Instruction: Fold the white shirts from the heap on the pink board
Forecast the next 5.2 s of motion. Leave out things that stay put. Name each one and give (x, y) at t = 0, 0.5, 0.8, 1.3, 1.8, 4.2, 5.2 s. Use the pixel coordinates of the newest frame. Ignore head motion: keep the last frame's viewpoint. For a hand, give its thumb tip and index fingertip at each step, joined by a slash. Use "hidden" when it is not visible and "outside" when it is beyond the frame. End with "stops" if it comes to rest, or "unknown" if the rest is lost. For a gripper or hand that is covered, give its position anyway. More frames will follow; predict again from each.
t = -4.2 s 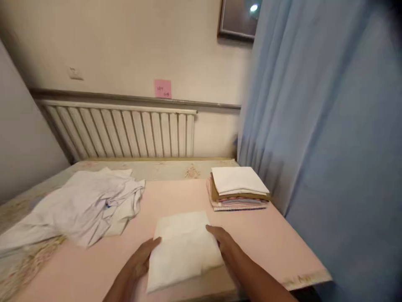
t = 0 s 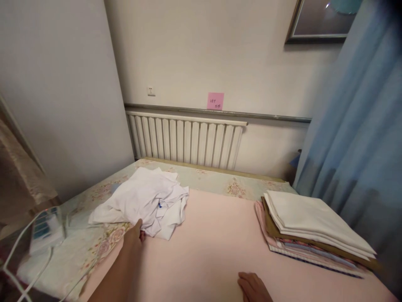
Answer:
white shirt with blue collar label: (151, 200) (152, 201) (157, 199) (165, 196) (200, 226) (204, 282) (213, 241)
left hand: (143, 218)/(141, 223) (144, 208)/(144, 209) unknown

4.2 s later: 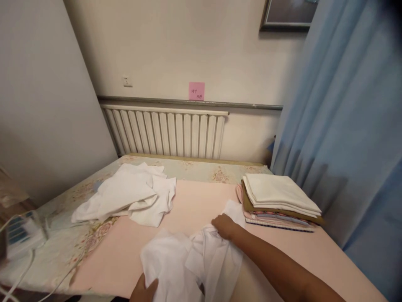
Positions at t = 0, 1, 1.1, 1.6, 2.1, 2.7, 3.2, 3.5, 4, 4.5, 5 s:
white shirt with blue collar label: (195, 260) (205, 222) (205, 223) (211, 228) (212, 226) (213, 225) (214, 226) (208, 231) (202, 236) (203, 237) (210, 242)
left hand: (154, 275)/(154, 267) (190, 205)/(190, 203) (189, 219)/(189, 221) (198, 256)/(201, 259) (220, 263)/(219, 259) (216, 248)/(218, 254) (210, 239)/(204, 229) (180, 247)/(184, 240) (173, 264)/(168, 250) (173, 269)/(177, 267) (182, 286)/(186, 283)
right hand: (221, 232)/(215, 228) (218, 226)/(218, 226) (218, 228)/(218, 230) (222, 248)/(220, 247) (230, 258)/(228, 241) (231, 250)/(227, 250) (209, 268)/(204, 267) (229, 268)/(220, 260) (232, 265)/(229, 258) (239, 267)/(234, 254) (255, 267)/(250, 259)

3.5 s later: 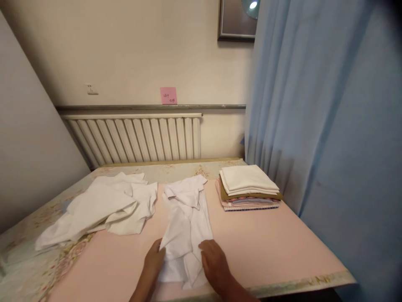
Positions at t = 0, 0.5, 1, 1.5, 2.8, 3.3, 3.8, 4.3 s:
white shirt with blue collar label: (187, 226) (183, 232) (185, 234) (190, 237) (190, 238) (191, 236) stops
left hand: (162, 248)/(166, 241) (155, 266)/(150, 254) (156, 270)/(161, 267) (165, 282)/(169, 279) (157, 268)/(156, 261) (172, 253)/(170, 239) (178, 243)/(174, 231) (179, 245)/(176, 233)
right hand: (206, 254)/(198, 249) (211, 252)/(209, 247) (218, 252)/(213, 242) (231, 249)/(228, 243) (231, 252)/(227, 246) (231, 252)/(226, 246) (231, 251)/(226, 246) (233, 254)/(228, 249)

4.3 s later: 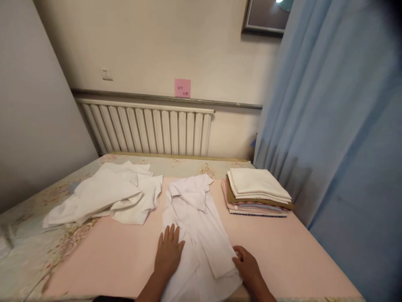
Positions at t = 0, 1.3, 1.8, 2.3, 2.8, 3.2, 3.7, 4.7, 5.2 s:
white shirt with blue collar label: (196, 233) (193, 230) (192, 223) (192, 223) (190, 222) (190, 223) (189, 224) stops
left hand: (181, 241)/(179, 228) (165, 224)/(164, 225) (165, 214)/(166, 213) stops
right hand: (237, 258)/(231, 252) (225, 229)/(224, 227) unknown

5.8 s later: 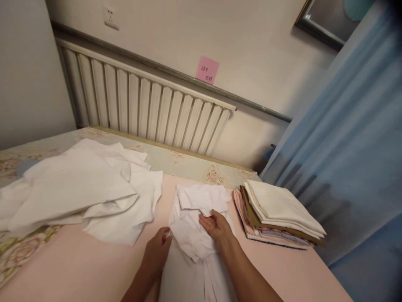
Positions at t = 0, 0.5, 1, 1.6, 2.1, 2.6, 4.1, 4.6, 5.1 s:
white shirt with blue collar label: (201, 249) (200, 229) (201, 228) (202, 236) (203, 243) (201, 244) (205, 244) stops
right hand: (210, 211)/(212, 213) (207, 158)/(208, 157) (231, 207)/(229, 206) (246, 262)/(246, 267) (255, 300)/outside (201, 258)/(200, 252) (274, 286)/(271, 269) (302, 251)/(299, 248) (283, 275)/(286, 276)

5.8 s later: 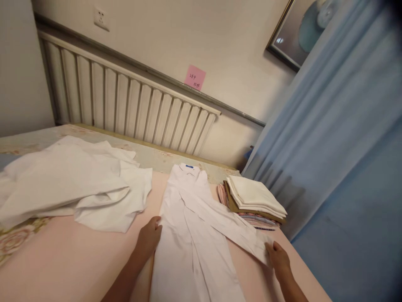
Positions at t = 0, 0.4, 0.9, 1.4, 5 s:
white shirt with blue collar label: (193, 231) (193, 236) (199, 244) (207, 246) (199, 247)
left hand: (159, 225)/(160, 219) (153, 235)/(154, 229) outside/(201, 295) (192, 289)/(193, 287) outside
right hand: (264, 242)/(266, 246) (259, 251)/(256, 253) (262, 251)/(257, 251) (263, 252)/(257, 250) (257, 181)/(252, 181)

